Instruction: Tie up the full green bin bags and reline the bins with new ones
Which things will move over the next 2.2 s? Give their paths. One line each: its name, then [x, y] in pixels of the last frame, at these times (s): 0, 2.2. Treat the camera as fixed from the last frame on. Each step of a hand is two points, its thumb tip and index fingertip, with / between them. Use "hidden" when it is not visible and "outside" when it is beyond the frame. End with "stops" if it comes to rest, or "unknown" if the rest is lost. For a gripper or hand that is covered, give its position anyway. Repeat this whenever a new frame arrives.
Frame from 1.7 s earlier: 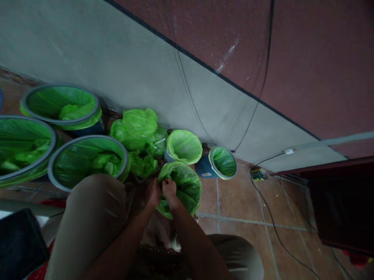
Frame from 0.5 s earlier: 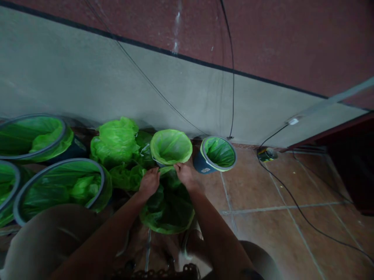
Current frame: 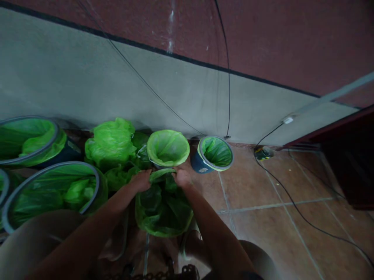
left hand: [152, 181]/[153, 173] [161, 174]/[164, 171]
right hand: [173, 173]/[174, 169] [162, 196]/[161, 199]

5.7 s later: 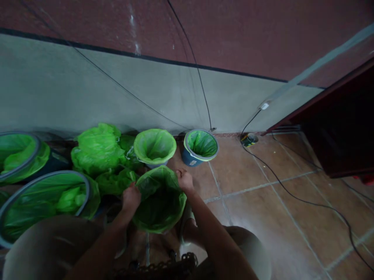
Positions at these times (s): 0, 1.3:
left hand: [137, 187]/[135, 184] [151, 178]/[153, 177]
right hand: [178, 172]/[176, 172] [170, 177]/[168, 176]

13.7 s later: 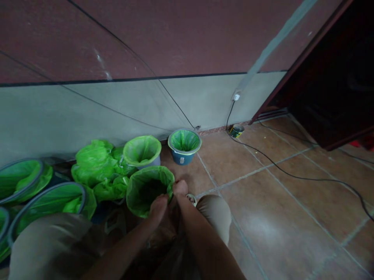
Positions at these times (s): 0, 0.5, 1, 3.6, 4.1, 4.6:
left hand: [168, 205]/[170, 202] [167, 207]/[171, 204] [171, 217]/[172, 218] unknown

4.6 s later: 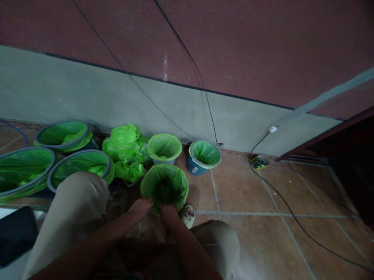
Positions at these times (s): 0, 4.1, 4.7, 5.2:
left hand: [147, 210]/[152, 211] [151, 206]/[155, 205] [151, 203]/[156, 200] [152, 214]/[155, 215]
right hand: [162, 214]/[159, 212] [165, 211]/[163, 208] [169, 204]/[166, 204] [165, 213]/[163, 214]

